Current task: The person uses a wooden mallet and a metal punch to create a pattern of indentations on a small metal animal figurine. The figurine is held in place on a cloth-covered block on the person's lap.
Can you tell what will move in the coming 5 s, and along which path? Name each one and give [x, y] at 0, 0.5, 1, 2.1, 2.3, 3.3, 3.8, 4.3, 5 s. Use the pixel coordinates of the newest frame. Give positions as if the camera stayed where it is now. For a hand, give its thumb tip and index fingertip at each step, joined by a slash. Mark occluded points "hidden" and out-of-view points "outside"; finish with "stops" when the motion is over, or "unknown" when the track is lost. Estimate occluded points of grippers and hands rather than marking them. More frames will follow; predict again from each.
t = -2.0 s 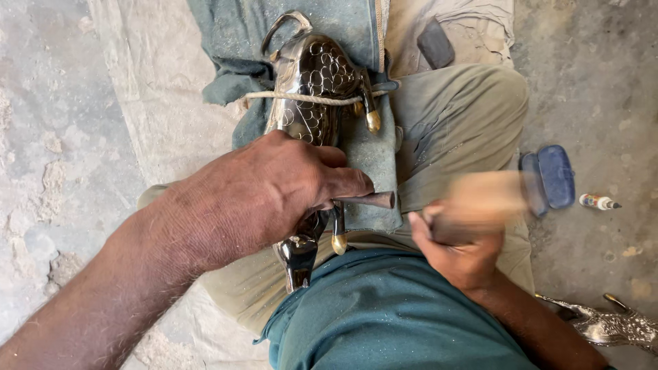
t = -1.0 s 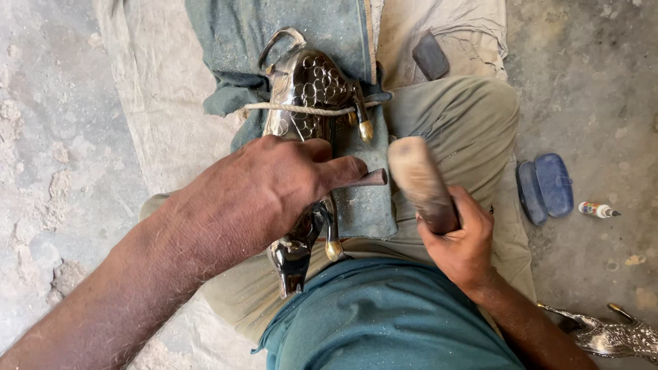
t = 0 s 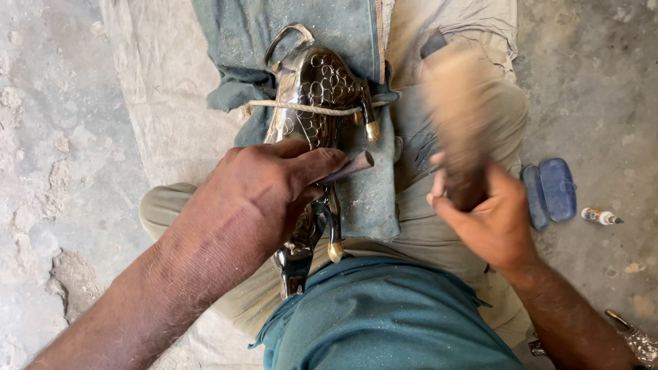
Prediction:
wooden mallet stick: [460, 128] [410, 69] [375, 49] [484, 143] [459, 188] [562, 192] [431, 227] [543, 158] [468, 33]
metal punch: [342, 171] [299, 157] [267, 166] [336, 173] [351, 190] [343, 189] [346, 208] [314, 162] [265, 155]
left hand: [305, 191]/[337, 162] [302, 192]/[294, 143] [289, 193]/[263, 157] [308, 190]/[346, 159] [319, 187]/[358, 181] [322, 202]/[367, 183] [315, 200]/[366, 203] [309, 186]/[327, 147] [286, 187]/[263, 152]
right hand: [437, 195]/[443, 168] [457, 145]/[443, 98] [429, 89]/[389, 37] [456, 212]/[471, 195] [437, 226]/[452, 220] [453, 239]/[477, 214] [425, 244]/[444, 229] [456, 197]/[475, 169] [419, 93]/[423, 55]

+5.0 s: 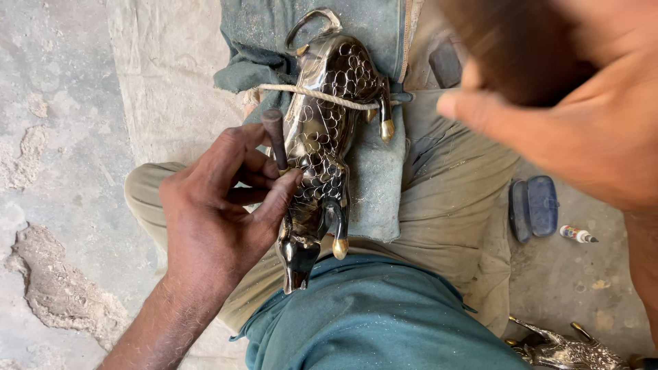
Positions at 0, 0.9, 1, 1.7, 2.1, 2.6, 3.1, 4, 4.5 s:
wooden mallet stick: [509, 41] [489, 183] [546, 185] [327, 25] outside [446, 52] [471, 113] [488, 109] [561, 98]
metal punch: [278, 144] [345, 165] [343, 170] [269, 138] [248, 156] [216, 132] [282, 114] [282, 104] [304, 136]
left hand: [296, 179]/[276, 140] [320, 184]/[361, 143] [322, 188]/[362, 150] [290, 169]/[261, 122] [281, 171]/[253, 166] [252, 165]/[232, 143] [288, 153]/[284, 120] [289, 149]/[284, 100] [304, 174]/[304, 128]
right hand: [450, 97]/[458, 58] [453, 235]/[477, 213] [467, 222]/[495, 213] [441, 88]/[397, 18] [332, 35]/outside [434, 157]/[451, 128] [431, 179]/[446, 162] [439, 178]/[449, 137] [466, 185]/[495, 129]

